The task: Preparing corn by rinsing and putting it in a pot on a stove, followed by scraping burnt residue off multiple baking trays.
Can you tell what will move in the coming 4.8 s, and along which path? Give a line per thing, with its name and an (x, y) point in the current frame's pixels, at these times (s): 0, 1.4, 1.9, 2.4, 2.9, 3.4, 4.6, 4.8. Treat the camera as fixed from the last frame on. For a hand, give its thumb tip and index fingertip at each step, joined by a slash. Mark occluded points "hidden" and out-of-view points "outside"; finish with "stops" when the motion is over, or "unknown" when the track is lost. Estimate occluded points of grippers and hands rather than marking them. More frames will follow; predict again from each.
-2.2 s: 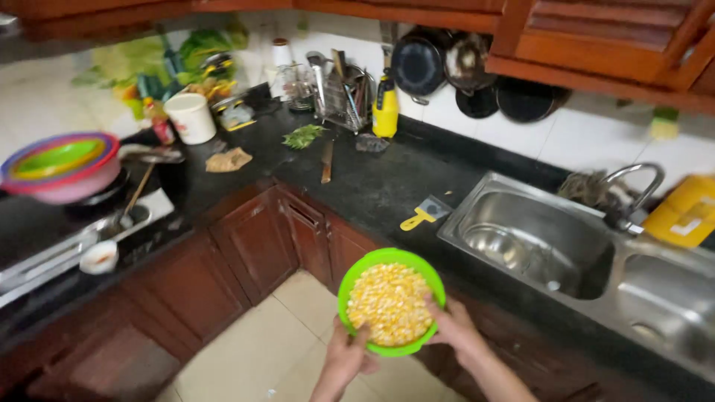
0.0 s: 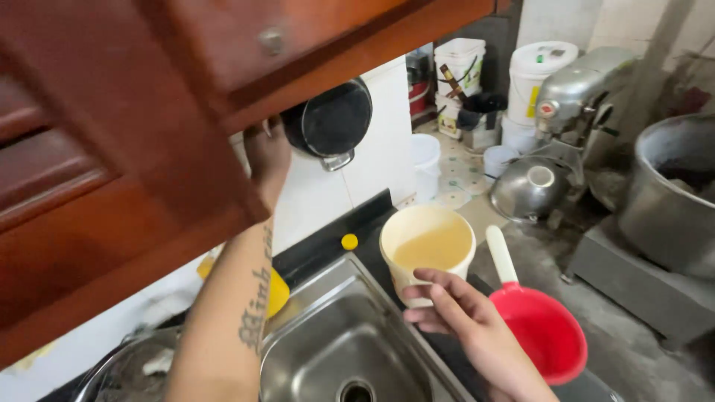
two-handled metal pot: (330, 117) (362, 210) outside outside outside outside outside outside
left hand: (281, 122)/(271, 114) (316, 229)/(310, 226) outside outside outside outside outside outside
right hand: (440, 292)/(417, 277) (426, 287)/(406, 290) (335, 399)/outside outside outside outside outside outside

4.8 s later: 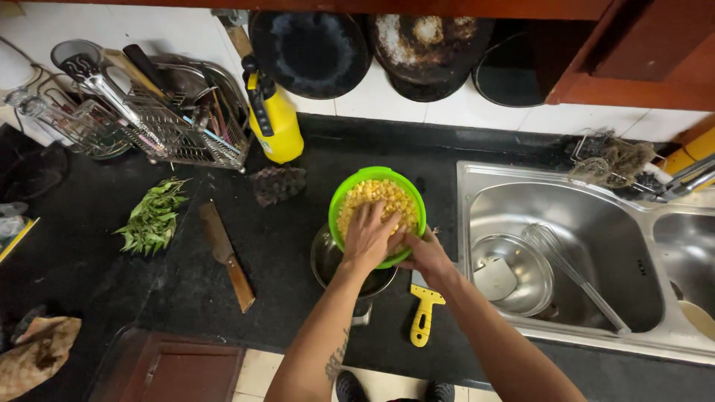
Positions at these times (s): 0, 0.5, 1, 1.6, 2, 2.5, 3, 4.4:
green plastic colander: (377, 217) (384, 211) (387, 209) (386, 206) (388, 208) (387, 207) (393, 206) (417, 211)
left hand: (405, 226)/(397, 215) (364, 244)/(362, 246) (411, 221)/(383, 189) (376, 236)/(376, 232) (369, 228)/(363, 220) (406, 226)/(397, 216) (374, 258)/(371, 247) (355, 272)/(359, 266)
right hand: (407, 235)/(409, 221) (412, 227)/(417, 209) (411, 228)/(415, 212) (415, 222)/(424, 203) (415, 227)/(421, 208) (414, 224)/(417, 213) (419, 226)/(427, 207) (434, 241)/(430, 238)

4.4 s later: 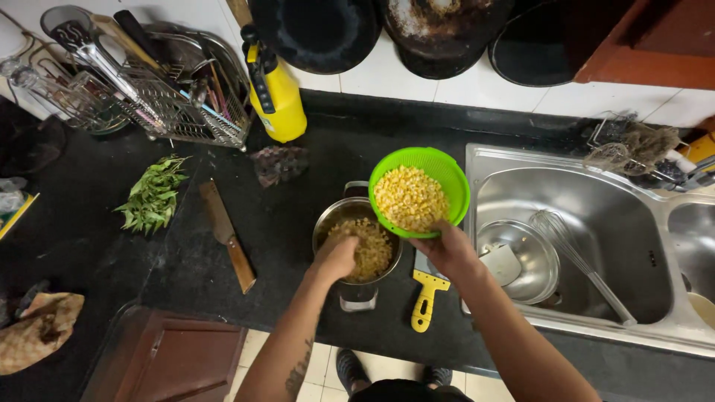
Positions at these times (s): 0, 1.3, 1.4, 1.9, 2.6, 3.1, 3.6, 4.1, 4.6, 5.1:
green plastic colander: (419, 192) (381, 182) (385, 186) (394, 184) (375, 192) (330, 201) (311, 210) (298, 206) (269, 200) (269, 200)
two-handled metal pot: (356, 242) (356, 242) (356, 242) (356, 242) (356, 242) (356, 242) (356, 242) (356, 242) (356, 242) (431, 269)
left hand: (353, 253)/(357, 247) (392, 177)/(386, 176) (387, 172)/(381, 175) (324, 201)/(331, 204) (316, 173)/(325, 176) (318, 170)/(313, 179) (262, 180)/(270, 167) (272, 231)/(271, 234) (334, 265)/(333, 274) (381, 291)/(379, 301)
right hand: (435, 223)/(431, 220) (412, 201)/(408, 201) (414, 204)/(411, 202) (418, 208)/(417, 205) (397, 214)/(397, 208) (355, 225)/(359, 225) (341, 227)/(346, 228) (333, 206)/(344, 213) (456, 259)/(463, 252) (555, 282)/(541, 277)

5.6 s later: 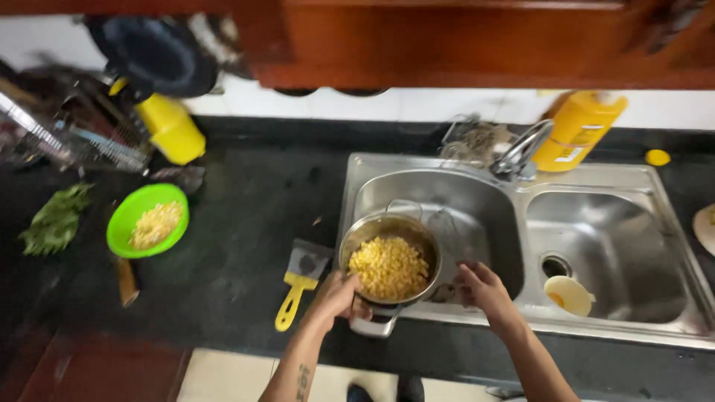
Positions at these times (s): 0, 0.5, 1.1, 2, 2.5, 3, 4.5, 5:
two-handled metal pot: (389, 259) (458, 182) (564, 133) (556, 131) (533, 155) (542, 139) (511, 203) (491, 216)
chrome faucet handle: (525, 173) (525, 173) (549, 144) (547, 140) (552, 136) (550, 139) (568, 144) (568, 144)
left hand: (353, 279)/(359, 288) (388, 243)/(393, 245) (462, 216)/(459, 227) (470, 211)/(445, 219) (461, 217)/(441, 227) (464, 210)/(440, 217) (424, 254)/(403, 251) (403, 258)/(389, 261)
right hand: (466, 267)/(457, 266) (530, 199)/(525, 198) (534, 160)/(535, 152) (528, 162)/(533, 154) (526, 164)/(531, 156) (528, 167)/(531, 158) (506, 196)/(502, 205) (470, 175)/(468, 180)

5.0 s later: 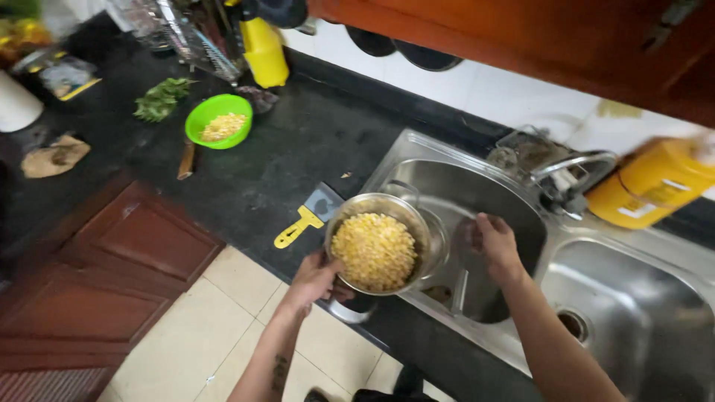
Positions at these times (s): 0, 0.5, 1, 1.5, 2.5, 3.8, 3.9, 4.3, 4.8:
two-handled metal pot: (378, 245) (408, 224) (408, 219) (316, 257) outside outside outside outside outside
chrome faucet handle: (574, 208) (577, 223) (573, 223) hidden hidden hidden hidden hidden hidden
left hand: (354, 264)/(347, 262) (369, 254)/(361, 249) (374, 251)/(366, 243) (282, 282)/(289, 276) outside outside outside outside outside
right hand: (481, 215)/(479, 219) (572, 229)/(573, 232) (571, 231)/(569, 233) (392, 219)/(386, 224) outside outside outside outside outside

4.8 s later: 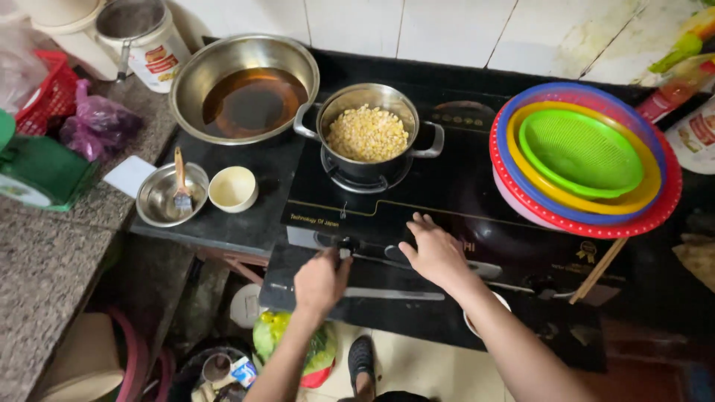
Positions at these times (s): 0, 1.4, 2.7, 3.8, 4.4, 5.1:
steel pot lid with black knob: hidden hidden outside outside (640, 183) (421, 102)
black stove knob: (338, 246) (395, 238) stops
left hand: (348, 261)/(335, 261) (709, 351)/(703, 312) outside outside (464, 238)/(475, 199) (313, 207)/(308, 193)
right hand: (400, 244)/(408, 226) (662, 271)/(579, 245) outside outside (713, 164)/(689, 153) (413, 93)/(424, 73)

